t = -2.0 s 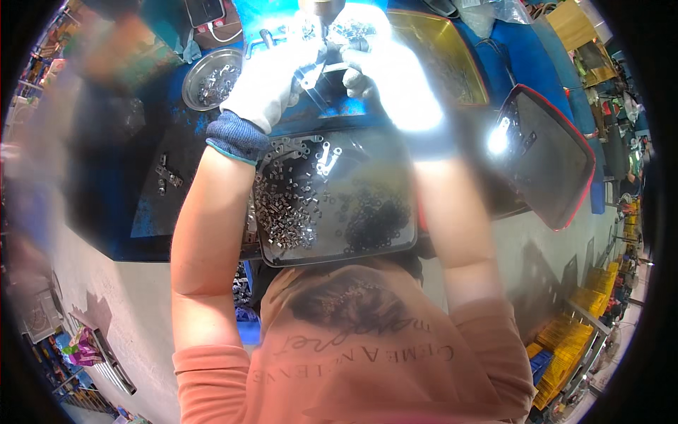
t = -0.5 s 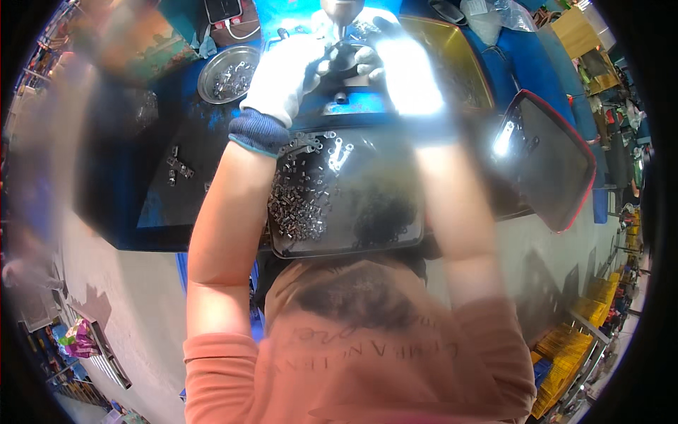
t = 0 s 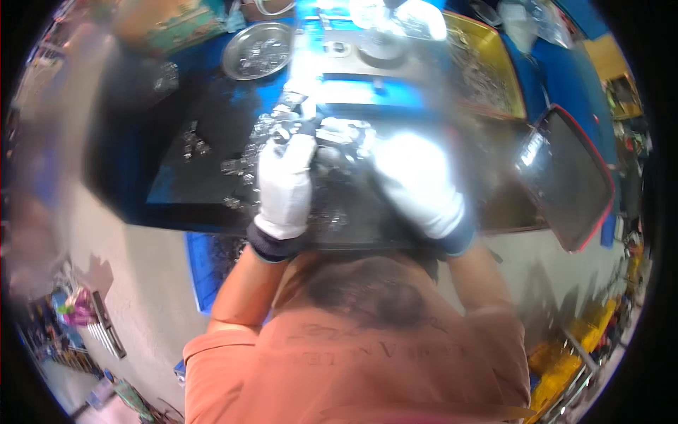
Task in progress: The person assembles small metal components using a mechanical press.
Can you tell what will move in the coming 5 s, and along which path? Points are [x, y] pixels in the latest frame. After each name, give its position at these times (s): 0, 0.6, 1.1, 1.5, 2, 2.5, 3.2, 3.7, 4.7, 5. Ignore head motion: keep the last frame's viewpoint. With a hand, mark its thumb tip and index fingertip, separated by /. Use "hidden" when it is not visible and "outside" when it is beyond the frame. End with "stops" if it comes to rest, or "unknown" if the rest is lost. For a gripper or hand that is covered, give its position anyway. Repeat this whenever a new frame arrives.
metal hinge linkage assembly: [290, 112] [354, 122] [346, 135] [314, 141] [364, 119] [380, 117] [365, 130] [353, 141] [346, 122] [348, 28]
left hand: [325, 134]/[337, 124] [383, 142]/[375, 107] [373, 156]/[380, 136] [344, 166]/[357, 161] [386, 153]/[393, 147] [399, 162]/[403, 154] [390, 198]/[397, 179] [384, 169]/[391, 154] [374, 143]/[381, 121] [366, 59]/[357, 36]
right hand: [390, 174]/[389, 159] [414, 161]/[411, 149] [404, 165]/[388, 159] [405, 189]/[398, 176] [423, 154]/[417, 140] [433, 164]/[425, 151] [403, 193]/[412, 180] [469, 148]/[470, 124] [430, 154]/[422, 155] [431, 65]/[421, 75]

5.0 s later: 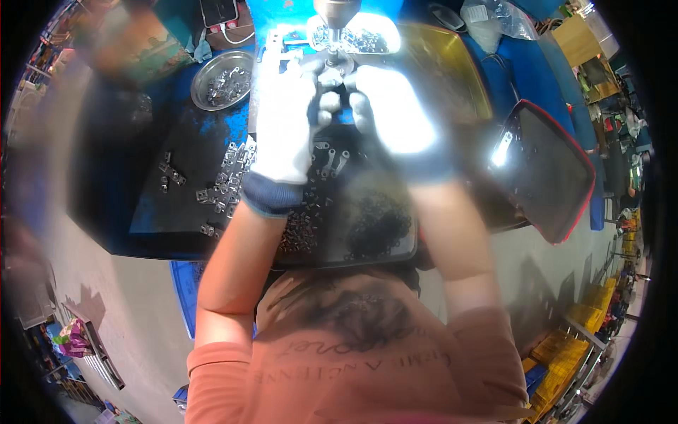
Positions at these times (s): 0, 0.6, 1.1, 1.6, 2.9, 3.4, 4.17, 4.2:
metal hinge linkage assembly: [288, 51] [294, 41] [290, 44] [232, 79] [278, 170] [259, 167] [268, 167] [267, 166]
left hand: [307, 79]/[299, 57] [319, 57]/[310, 44] [314, 55]/[311, 48] [262, 94]/[274, 81] [300, 178]/[300, 158] [303, 191]/[309, 177] [314, 191]/[321, 175] [315, 192]/[322, 176]
right hand: [369, 75]/[361, 86] [345, 59]/[327, 63] [347, 58]/[336, 64] [360, 170]/[355, 160] [342, 184]/[332, 176] [366, 200]/[363, 189] [353, 196]/[357, 179] [356, 196]/[360, 178]

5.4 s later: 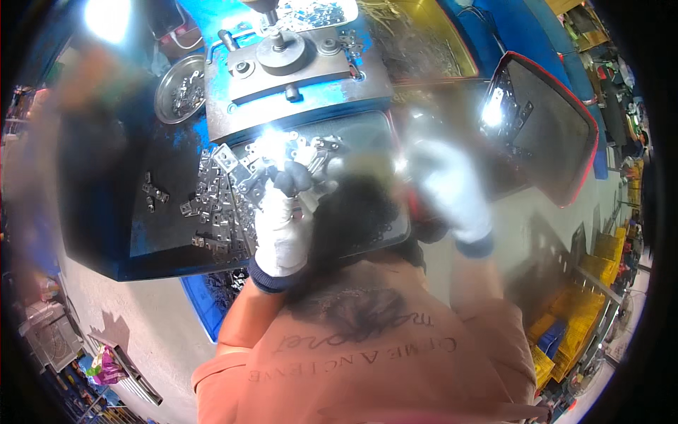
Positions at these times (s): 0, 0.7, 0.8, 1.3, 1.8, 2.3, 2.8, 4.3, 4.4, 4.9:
metal hinge linkage assembly: [247, 177] [235, 179] [235, 178] [220, 149] [200, 85] [201, 82] [200, 83] hidden hidden hidden
long metal hinge bar: [367, 166] [328, 179] [328, 174] [299, 123] [278, 59] [280, 58] [278, 58] hidden hidden hidden
small metal hinge bracket: [154, 193] [154, 193] [154, 193] [154, 193] [154, 193] [154, 193] [154, 193] [162, 195] [159, 201] [246, 192]
left hand: [273, 174]/[301, 181] [288, 185]/[311, 173] [285, 182]/[308, 168] [250, 143]/[269, 117] [223, 68]/[232, 49] [220, 66]/[244, 49] [213, 76]/[231, 55] [171, 202]/[166, 198] [173, 204]/[168, 193] [265, 208]/[266, 194]
right hand: [415, 170]/[407, 160] [331, 176]/[330, 190] [330, 175]/[328, 188] [309, 131]/[304, 139] [281, 73]/[279, 65] [286, 72]/[280, 61] [285, 67]/[276, 60] [339, 188]/[331, 172] [326, 196]/[323, 185] [315, 201]/[313, 192]

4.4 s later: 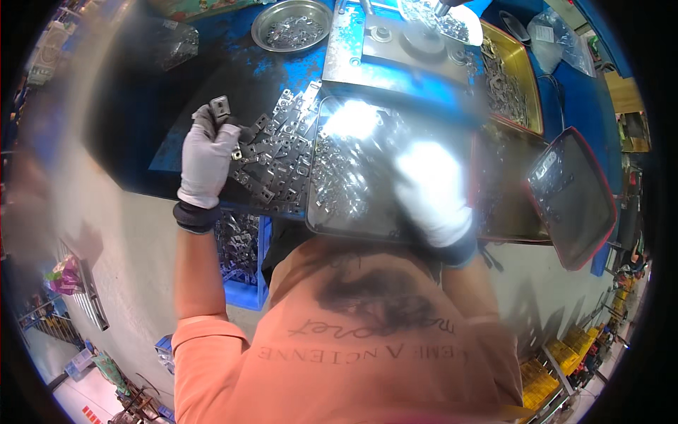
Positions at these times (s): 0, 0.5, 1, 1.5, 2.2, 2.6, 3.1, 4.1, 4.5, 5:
small metal hinge bracket: [224, 117] [346, 141] [392, 149] [398, 166] [404, 168] [357, 109] [402, 144] [388, 121] [410, 128] [432, 56]
left hand: [237, 127]/[235, 114] [373, 163]/[366, 152] [388, 166]/[386, 135] [393, 177]/[395, 148] [389, 186]/[391, 164] [353, 133]/[355, 122] [393, 169]/[396, 160] [385, 143]/[382, 131] [395, 154]/[394, 138] [420, 74]/[428, 71]
right hand: [400, 181]/[402, 169] [389, 181]/[394, 172] [402, 165]/[393, 149] [412, 177]/[402, 172] [411, 185]/[397, 174] [418, 140]/[424, 128] [410, 170]/[414, 155] [422, 154]/[420, 138] [411, 146]/[421, 142] [464, 73]/[450, 76]

